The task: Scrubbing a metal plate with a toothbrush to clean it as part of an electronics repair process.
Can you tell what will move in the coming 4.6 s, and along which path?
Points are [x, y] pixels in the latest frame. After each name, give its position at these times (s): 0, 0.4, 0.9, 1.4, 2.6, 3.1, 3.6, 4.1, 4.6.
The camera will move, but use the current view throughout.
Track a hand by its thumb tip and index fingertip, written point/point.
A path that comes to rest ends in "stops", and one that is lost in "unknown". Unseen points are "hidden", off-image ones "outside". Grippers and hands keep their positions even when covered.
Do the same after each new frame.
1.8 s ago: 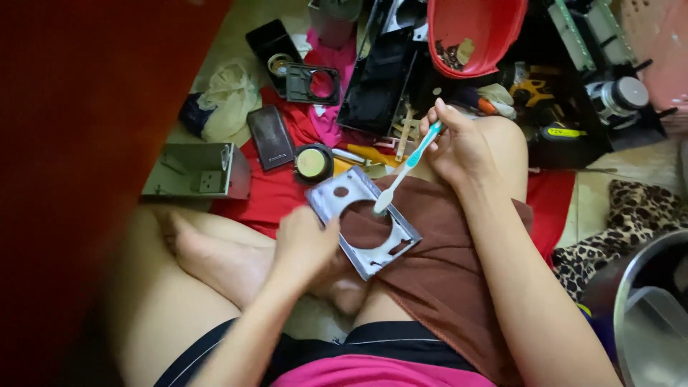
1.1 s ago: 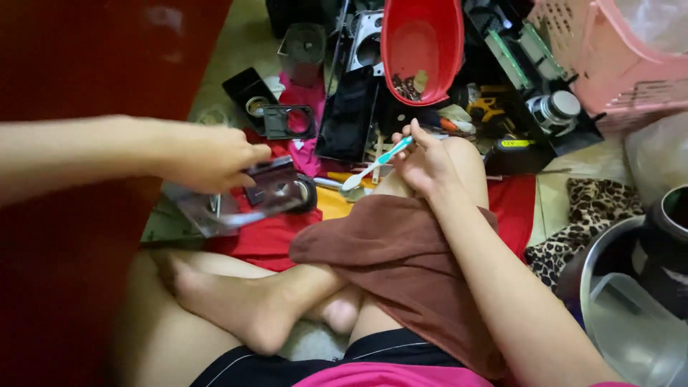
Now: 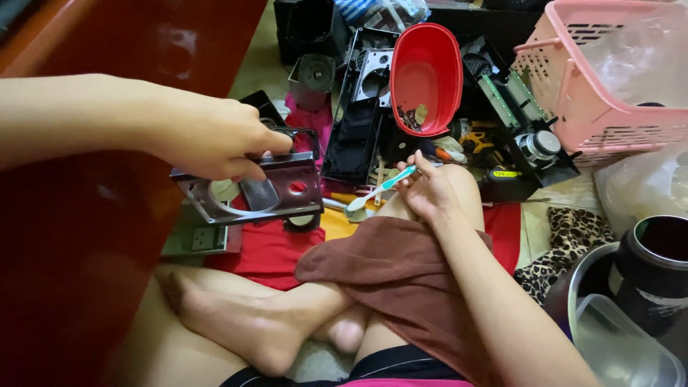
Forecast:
gray metal plate with round holes: [252, 190] [268, 222] [350, 235] [369, 256] [366, 251] stops
teal and white toothbrush: [385, 186] [394, 189] [415, 176] [392, 191] [366, 205] [367, 197] [369, 198] [365, 205] [363, 210]
left hand: [252, 178]/[255, 160] [283, 213]/[294, 199] [373, 259]/[363, 233] [381, 306]/[348, 243] [375, 308]/[310, 262] [373, 307]/[314, 265] [293, 273]/[273, 247] [265, 273]/[256, 251] [346, 314]/[300, 250]
right hand: [421, 152]/[414, 161] [423, 146]/[414, 158] [442, 140]/[429, 151] [421, 144]/[412, 152] [376, 166]/[382, 171] [383, 157]/[387, 166] [386, 158]/[388, 168] [381, 163]/[381, 172] [378, 170]/[379, 180]

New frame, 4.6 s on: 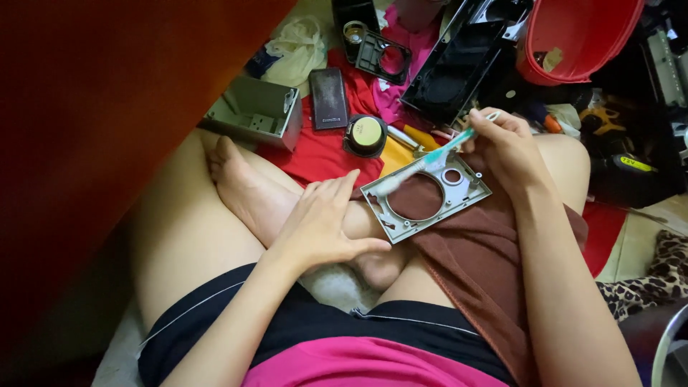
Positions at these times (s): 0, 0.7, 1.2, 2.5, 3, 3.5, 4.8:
teal and white toothbrush: [437, 154] [432, 154] [436, 154] [444, 148] [448, 148] [453, 147] [449, 151]
left hand: [384, 251]/[355, 171] [378, 251]/[361, 184] [384, 258]/[363, 183] [407, 252]/[365, 188] stops
right hand: [474, 111]/[470, 123] [470, 116]/[466, 127] [474, 110]/[468, 123] [486, 101]/[474, 118] [488, 97]/[477, 118] [494, 95]/[481, 117] [485, 99]/[475, 117]

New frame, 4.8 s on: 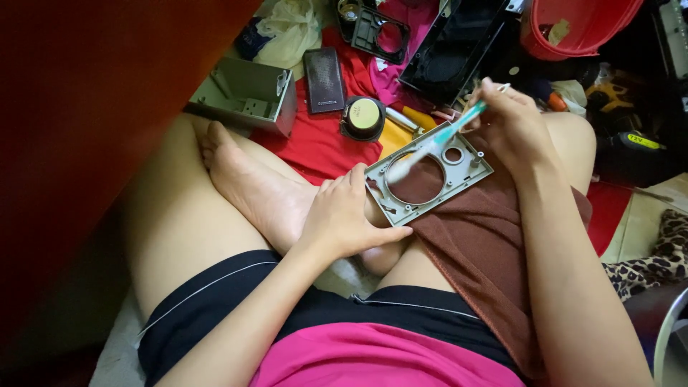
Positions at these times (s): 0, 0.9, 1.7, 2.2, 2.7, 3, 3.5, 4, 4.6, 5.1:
teal and white toothbrush: [448, 133] [445, 143] [444, 147] [445, 149] [444, 145] [443, 135] [442, 133] [445, 131] [445, 147] [446, 148]

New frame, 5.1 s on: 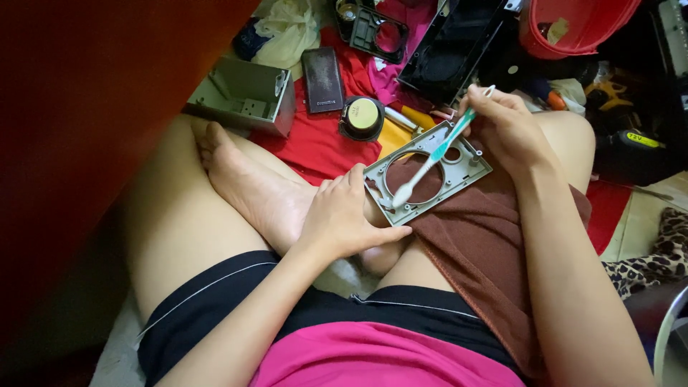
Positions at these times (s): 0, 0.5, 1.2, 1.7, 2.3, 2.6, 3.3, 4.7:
teal and white toothbrush: [443, 148] [447, 145] [507, 123] [502, 118] [504, 114] [504, 119] stops
right hand: [475, 84]/[465, 105] [477, 81]/[471, 100] [549, 66]/[537, 80] [552, 63]/[537, 82] [557, 59]/[538, 82] [553, 65]/[541, 80] [559, 64]/[551, 76] [552, 66]/[545, 80]

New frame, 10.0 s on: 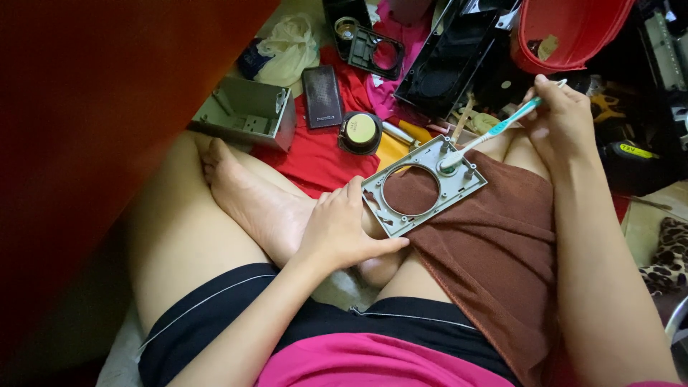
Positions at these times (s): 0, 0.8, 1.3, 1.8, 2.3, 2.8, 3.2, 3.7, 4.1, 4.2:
teal and white toothbrush: [502, 126] [505, 128] [511, 126] [511, 128] [512, 125] [512, 127] [478, 155] [473, 132] [456, 142] [457, 143]
right hand: [543, 78]/[536, 89] [543, 79]/[538, 89] [549, 78]/[542, 89] [548, 79]/[542, 89] [552, 78]/[546, 87] [550, 77]/[541, 94] [503, 101]/[494, 112] [515, 90]/[505, 104] [493, 107]/[484, 111] [495, 108]/[485, 111]

